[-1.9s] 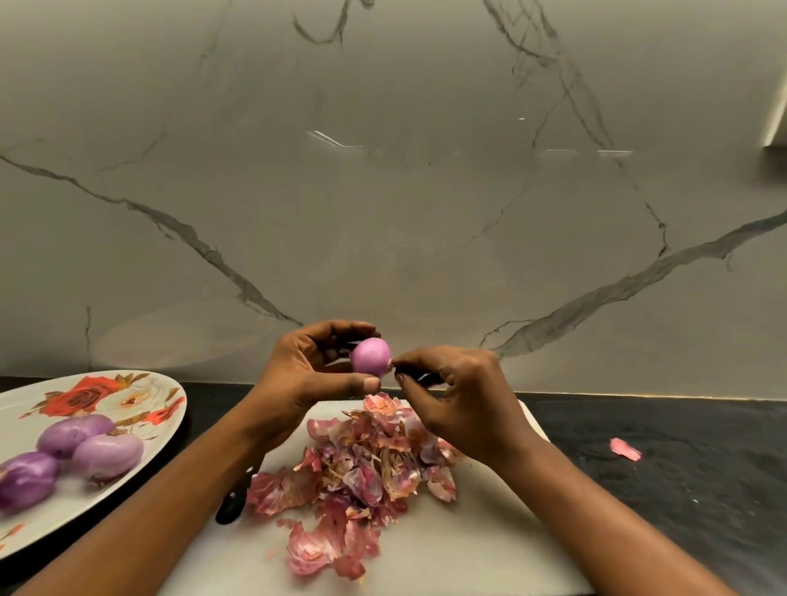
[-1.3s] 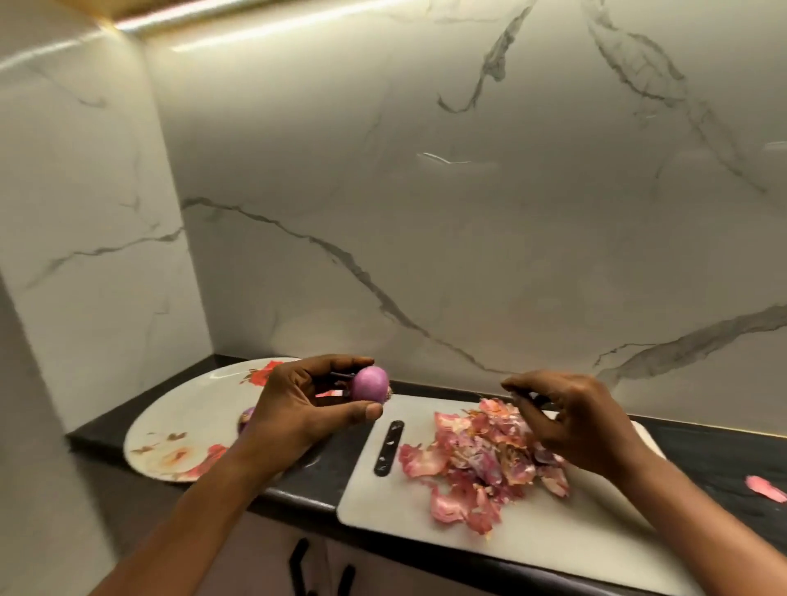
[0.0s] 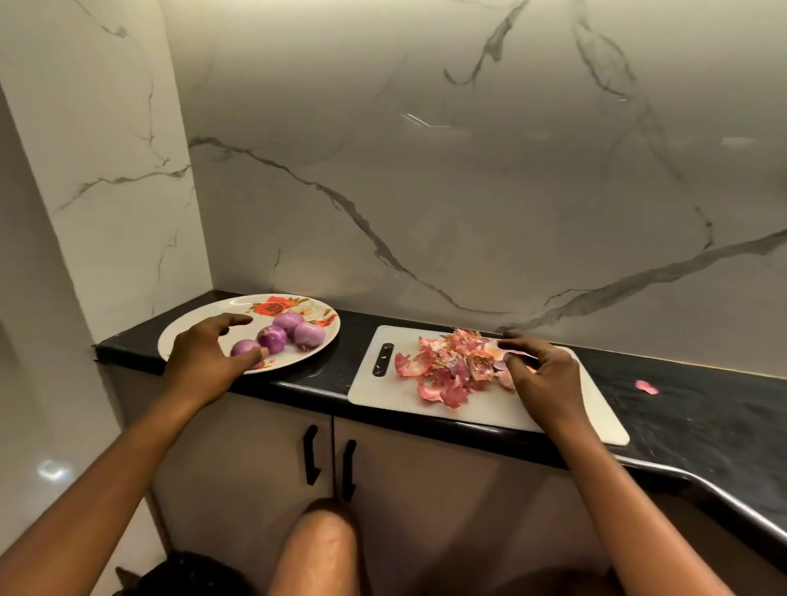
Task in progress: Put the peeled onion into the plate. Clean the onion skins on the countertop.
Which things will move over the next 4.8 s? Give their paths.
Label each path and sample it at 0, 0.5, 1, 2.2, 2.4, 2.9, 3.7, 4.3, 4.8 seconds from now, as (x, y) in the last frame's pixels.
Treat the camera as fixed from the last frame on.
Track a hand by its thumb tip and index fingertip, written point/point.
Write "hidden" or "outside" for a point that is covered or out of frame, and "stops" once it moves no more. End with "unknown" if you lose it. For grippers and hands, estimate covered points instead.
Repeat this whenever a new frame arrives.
white plastic cutting board: (482, 381) (482, 381) (466, 375) (494, 317) (494, 317) (487, 313) (490, 284) (499, 249) (503, 213)
pile of pink onion skins: (455, 366) (455, 366) (455, 366) (489, 271) (494, 265) (496, 244) (505, 184) (522, 35) (522, 35)
left hand: (264, 355)/(251, 322) (366, 363)/(370, 340) (383, 368)/(365, 348) (391, 324)/(378, 311) (393, 326)/(382, 317) (390, 321)/(379, 313) (392, 298)/(381, 291) (397, 273)/(389, 266) (402, 220)/(411, 219)
right hand: (513, 358)/(499, 343) (518, 354)/(508, 343) (577, 377)/(598, 366) (598, 349)/(609, 339) (595, 346)/(608, 332) (587, 350)/(604, 332) (586, 331)/(606, 314) (597, 300)/(619, 285) (601, 265)/(623, 248)

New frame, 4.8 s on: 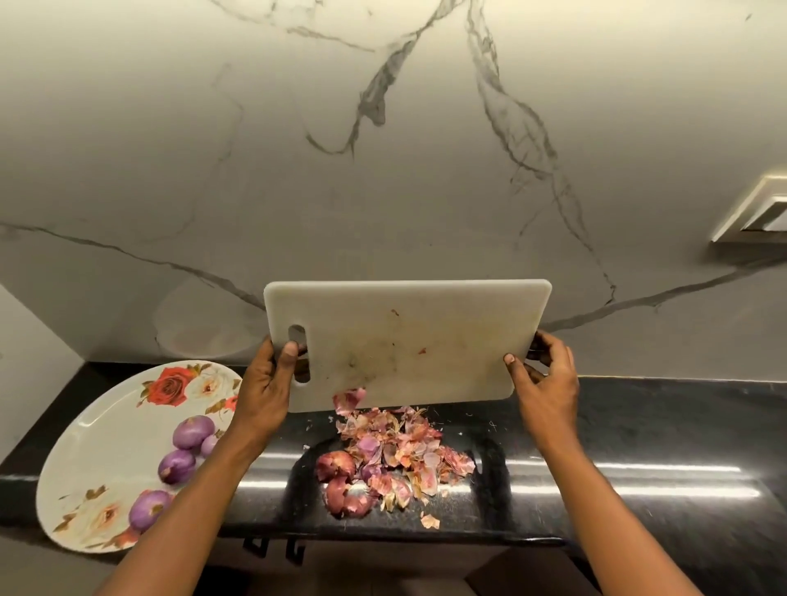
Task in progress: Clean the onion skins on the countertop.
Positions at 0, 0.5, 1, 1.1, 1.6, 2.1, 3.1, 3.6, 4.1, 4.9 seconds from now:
white plastic cutting board: (406, 347) (425, 355) (423, 352) (428, 356) (427, 350) (480, 389) (688, 568) (680, 547) stops
pile of pink onion skins: (387, 457) (387, 457) (387, 457) (387, 457) (387, 457) (387, 457) (387, 457) (474, 446) (401, 430) (384, 409)
left hand: (292, 342)/(304, 331) (298, 331)/(318, 352) (303, 333)/(322, 357) (307, 334)/(327, 357) (312, 330)/(329, 353) (375, 351)/(389, 375) (571, 529)/(578, 537) (479, 516)/(490, 521) (338, 443)/(305, 426) (369, 405)/(358, 386)
right hand: (510, 355)/(532, 331) (435, 365)/(465, 310) (405, 418)/(405, 357) (412, 370)/(430, 308) (388, 496)/(372, 443) (471, 451)/(480, 403) (551, 449)/(565, 417) (439, 443)/(456, 407) (416, 449)/(454, 418) (398, 403)/(401, 380)

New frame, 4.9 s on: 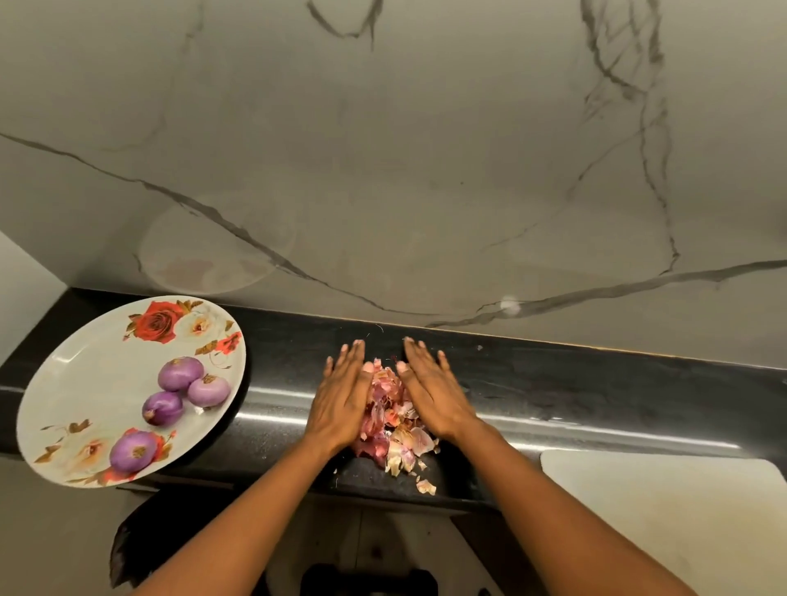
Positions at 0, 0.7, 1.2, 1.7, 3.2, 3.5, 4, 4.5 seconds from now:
pile of pink onion skins: (391, 418) (388, 418) (381, 405) (385, 382) (112, 588) (104, 592) (158, 539) (160, 530)
left hand: (371, 363)/(361, 341) (370, 347)/(382, 326) (356, 400)/(337, 370) (379, 380)/(379, 356) outside/(78, 560) outside/(74, 580) (127, 559)/(139, 540) (110, 554)/(125, 538)
right hand: (402, 364)/(408, 338) (405, 441)/(435, 376) (379, 440)/(406, 359) (395, 382)/(395, 354) (108, 548)/(94, 552) (91, 564)/(91, 574) (157, 520)/(154, 529) (156, 501)/(179, 505)

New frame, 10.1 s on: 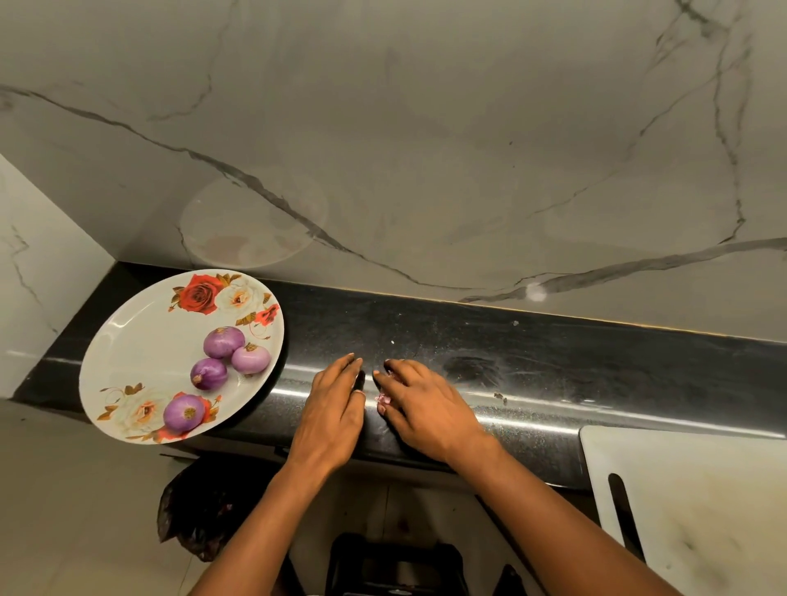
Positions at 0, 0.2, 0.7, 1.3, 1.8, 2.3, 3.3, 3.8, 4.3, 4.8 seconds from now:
small bunch of onion skin scraps: (384, 401) (387, 398) (396, 390) (408, 380) (216, 451) (160, 520) hidden hidden hidden hidden
left hand: (355, 387)/(357, 354) (353, 388)/(357, 362) (384, 405)/(381, 372) (380, 392)/(381, 376) (178, 470)/(180, 453) (125, 548)/(134, 534) (158, 537)/(171, 524) (115, 538)/(125, 519) (150, 507)/(173, 477) (293, 424)/(314, 403)
right hand: (380, 399)/(377, 366) (390, 402)/(381, 382) (426, 401)/(412, 396) (408, 385)/(400, 372) (221, 458)/(205, 450) (164, 521)/(155, 520) (198, 486)/(193, 483) (161, 500)/(153, 493) (221, 481)/(216, 464) (417, 431)/(396, 408)

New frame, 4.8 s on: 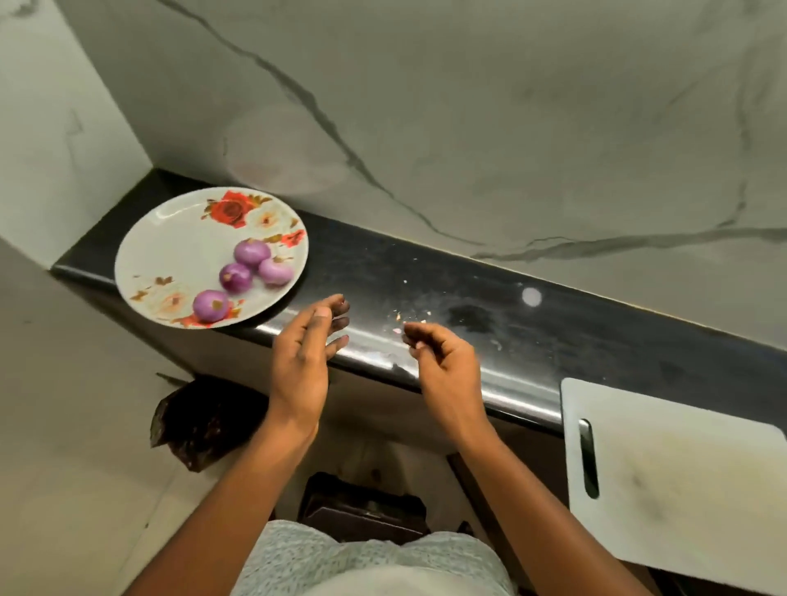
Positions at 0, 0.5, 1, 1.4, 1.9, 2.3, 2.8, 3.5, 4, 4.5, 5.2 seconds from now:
tiny onion skin crumbs: (409, 320) (409, 320) (398, 319) (397, 321) (397, 324) (398, 335) (396, 335) (395, 337) (395, 339) (393, 336) (404, 332)
left hand: (320, 311)/(341, 298) (351, 319)/(362, 308) (351, 306)/(361, 293) (352, 306)/(360, 294) (337, 311)/(347, 299) (355, 324)/(362, 312) (350, 326)/(356, 312) (360, 339)/(363, 322) (360, 338)/(365, 320) (359, 339)/(364, 320) (365, 343)/(368, 324)
right hand: (423, 346)/(408, 323) (411, 344)/(456, 313) (407, 327)/(443, 291) (389, 329)/(402, 285) (393, 332)/(394, 289) (412, 333)/(415, 289) (399, 342)/(396, 301) (407, 343)/(390, 328) (391, 371)/(402, 324) (389, 337)/(394, 324) (406, 319)/(408, 333)

